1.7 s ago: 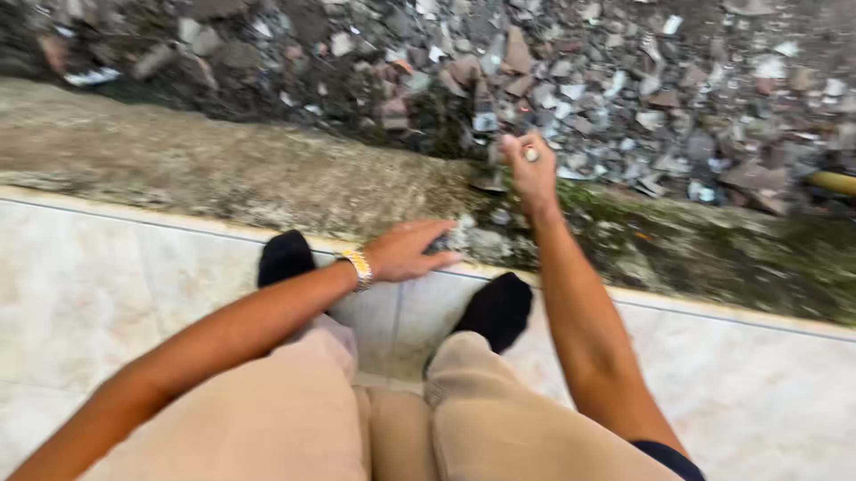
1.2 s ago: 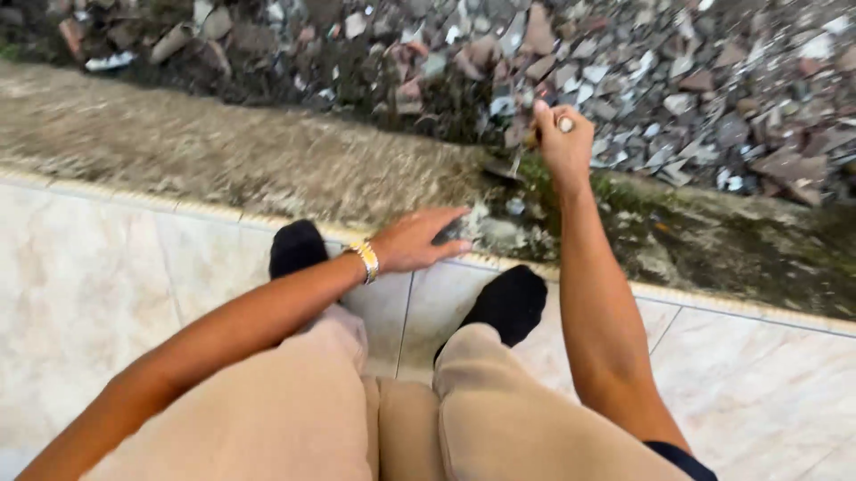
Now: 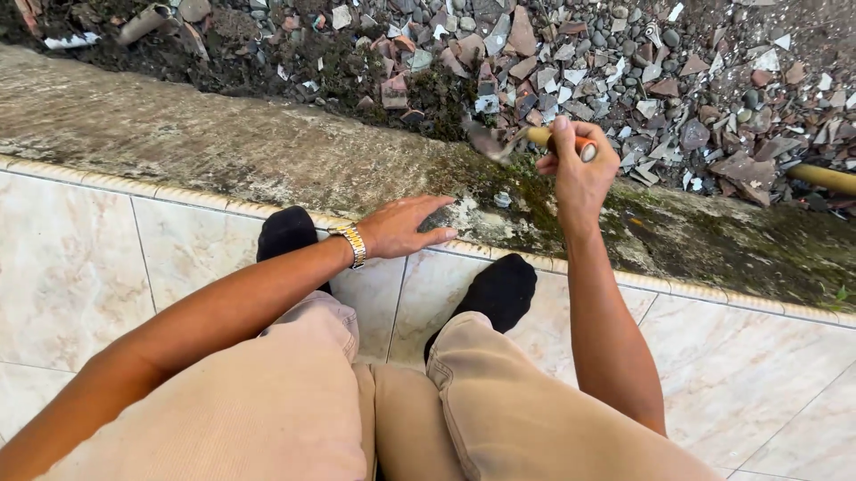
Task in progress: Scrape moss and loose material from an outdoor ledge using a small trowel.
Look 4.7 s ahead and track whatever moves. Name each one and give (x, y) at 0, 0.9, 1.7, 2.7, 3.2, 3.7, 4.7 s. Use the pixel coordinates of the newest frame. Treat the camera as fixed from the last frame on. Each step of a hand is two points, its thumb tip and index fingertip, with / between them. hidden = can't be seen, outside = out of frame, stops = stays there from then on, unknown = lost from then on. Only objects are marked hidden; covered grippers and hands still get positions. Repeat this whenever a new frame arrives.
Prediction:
small trowel with orange handle: (531, 135) (559, 138) (583, 147) (595, 159) (583, 187) (573, 186) (513, 197)
left hand: (451, 236)/(450, 199) (452, 237)/(451, 201) (452, 236)/(451, 200) (448, 233)/(448, 199) (448, 231)/(447, 194) (437, 214)/(442, 189) (414, 199)/(428, 174)
right hand: (563, 121)/(556, 126) (625, 106)/(622, 117) (650, 83)/(638, 100) (646, 81)/(649, 92) (627, 131)/(627, 150) (623, 145)/(615, 157) (542, 132)/(529, 161)

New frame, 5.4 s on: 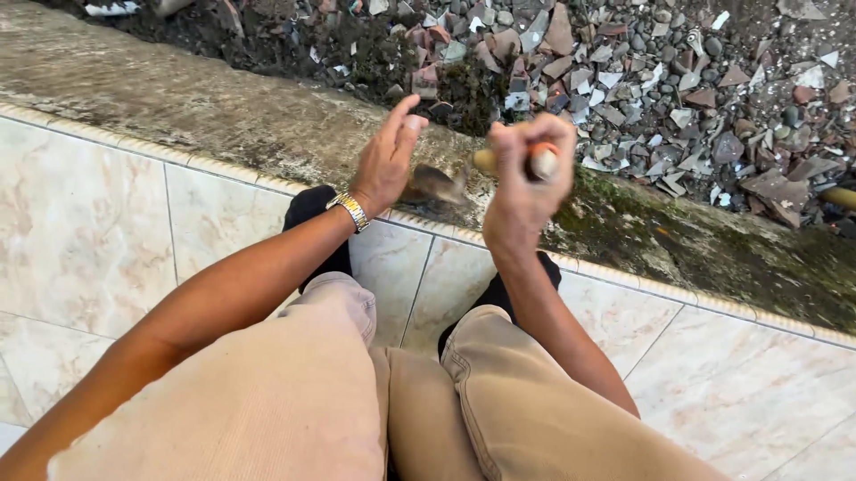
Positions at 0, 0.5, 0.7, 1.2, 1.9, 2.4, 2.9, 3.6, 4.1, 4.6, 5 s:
small trowel with orange handle: (481, 163) (491, 191) (530, 198) (547, 197) (560, 181) (577, 193) (527, 205) (512, 197) (458, 200) (487, 168) (478, 171)
left hand: (413, 120)/(416, 96) (414, 136)/(414, 114) (416, 139)/(418, 119) (405, 132)/(409, 115) (443, 121)/(443, 104) (460, 133)/(462, 117) (452, 135)/(454, 116) (394, 118)/(396, 106) unknown
right hand: (512, 127)/(517, 131) (522, 186)/(516, 192) (566, 183)/(556, 195) (578, 192)/(575, 205) (637, 160)/(627, 190) (635, 183)/(623, 206) (567, 208)/(565, 222) (498, 168)/(503, 188) (451, 185)/(446, 188) (518, 154)/(520, 175) (523, 172)/(526, 190)

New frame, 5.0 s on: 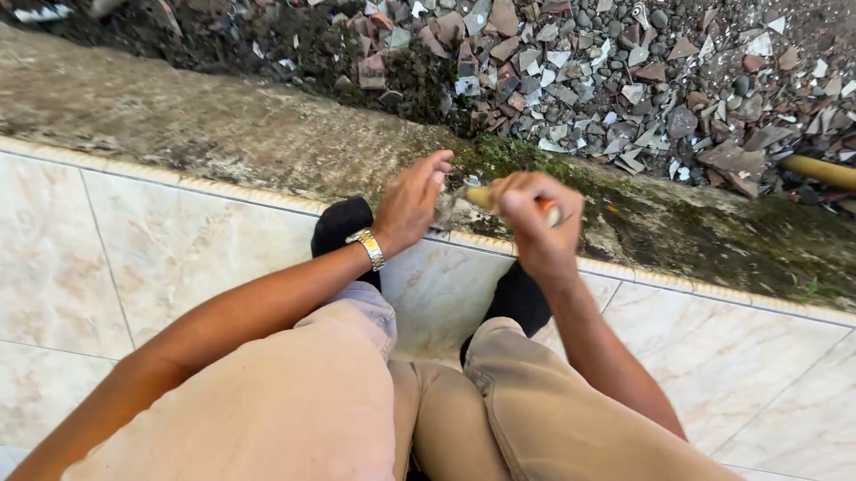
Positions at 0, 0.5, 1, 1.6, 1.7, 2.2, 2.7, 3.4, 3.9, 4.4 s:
small trowel with orange handle: (475, 195) (589, 192) (540, 197) (555, 197) (549, 185) (538, 192) (531, 193) (523, 180) (538, 175) (533, 142)
left hand: (439, 173)/(447, 152) (443, 184)/(445, 164) (448, 198)/(454, 177) (446, 197)/(455, 177) (447, 197)/(454, 176) (443, 197)/(454, 177) stops
right hand: (520, 196)/(523, 212) (750, 118)/(715, 142) (619, 125)/(605, 145) (654, 110)/(632, 140) (636, 111)/(617, 142) (631, 111)/(612, 137) (566, 148)/(563, 164) (551, 129)/(544, 159) (556, 121)/(549, 151) (556, 80)/(553, 113)

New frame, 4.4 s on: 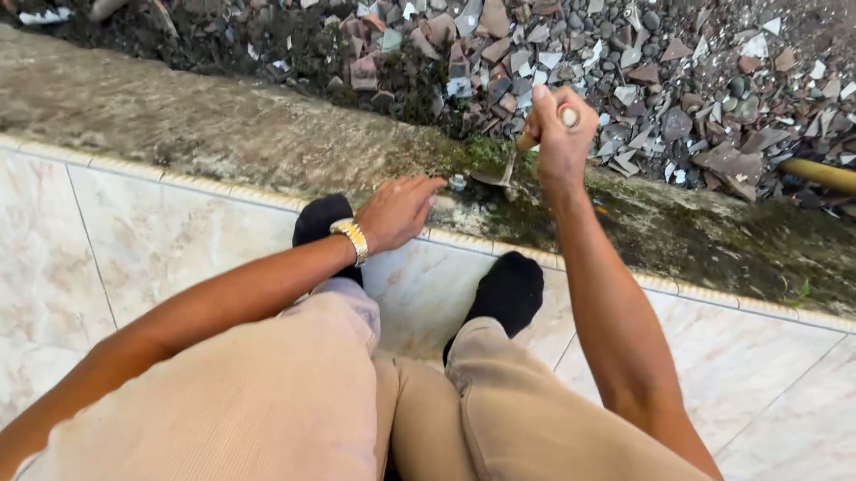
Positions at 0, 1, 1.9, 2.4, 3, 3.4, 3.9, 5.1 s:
small trowel with orange handle: (523, 144) (497, 106) (502, 114) (492, 122) (530, 115) (534, 148) (522, 130) (496, 151)
right hand: (544, 84)/(542, 116) (507, 61)/(508, 88) (506, 71)/(510, 97) (497, 96)/(499, 107) (569, 62)/(558, 88) (597, 82)/(591, 110) (561, 108)/(554, 121) (508, 159)/(506, 146)

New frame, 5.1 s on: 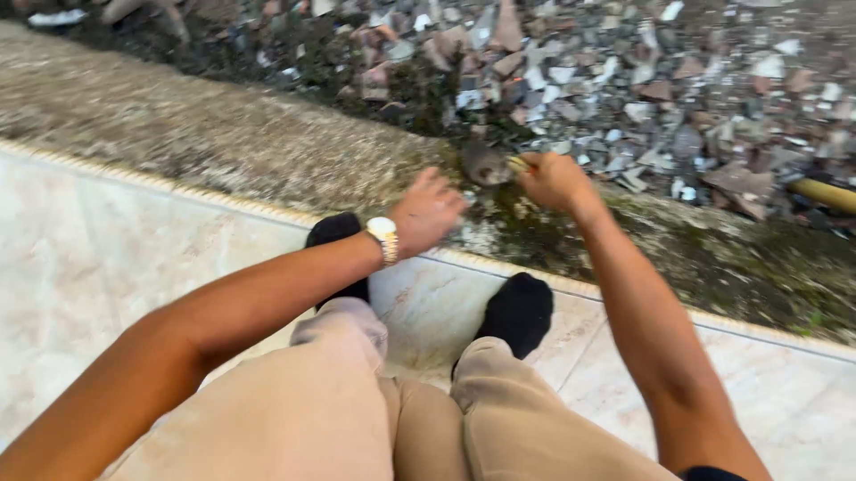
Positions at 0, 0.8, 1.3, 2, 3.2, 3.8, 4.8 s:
small trowel with orange handle: (512, 164) (494, 182) (515, 172) (515, 156) (482, 144) (477, 152) (526, 107)
left hand: (447, 216)/(462, 200) (435, 206)/(437, 196) (435, 210)/(432, 204) stops
right hand: (524, 174)/(523, 161) (508, 201)/(507, 171) (521, 193)/(526, 165) (514, 174)/(518, 151) (489, 160)/(484, 145) (486, 173)/(488, 147) (547, 119)/(548, 102)

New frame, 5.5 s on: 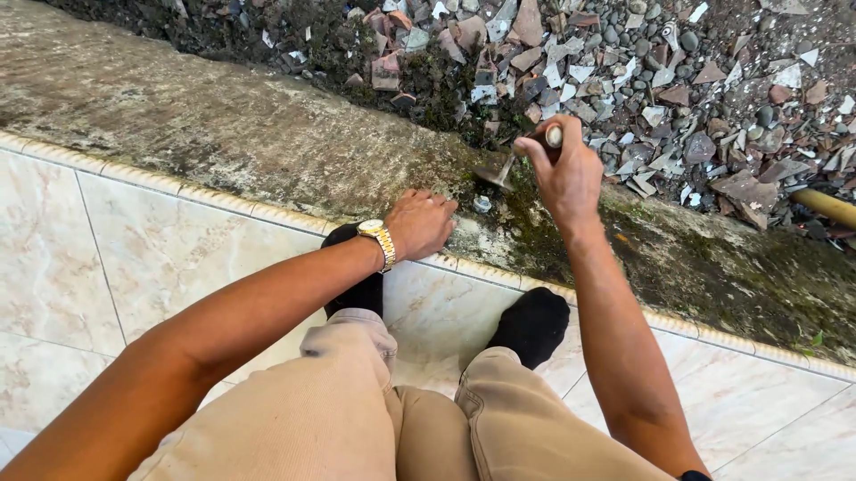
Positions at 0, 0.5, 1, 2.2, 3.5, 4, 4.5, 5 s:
small trowel with orange handle: (516, 151) (515, 150) (513, 128) (495, 143) (564, 262) (579, 266) (561, 223) (586, 212)
left hand: (451, 226)/(446, 213) (452, 226)/(448, 214) (450, 231)/(446, 217) (448, 220)/(445, 206) (474, 252)/(485, 225) stops
right hand: (520, 137)/(544, 127) (521, 130)/(539, 122) (523, 112)/(539, 105) (507, 126)/(520, 119) (630, 227)/(615, 241) (643, 206)/(622, 229) (610, 178)/(596, 199) (623, 159)/(608, 187)

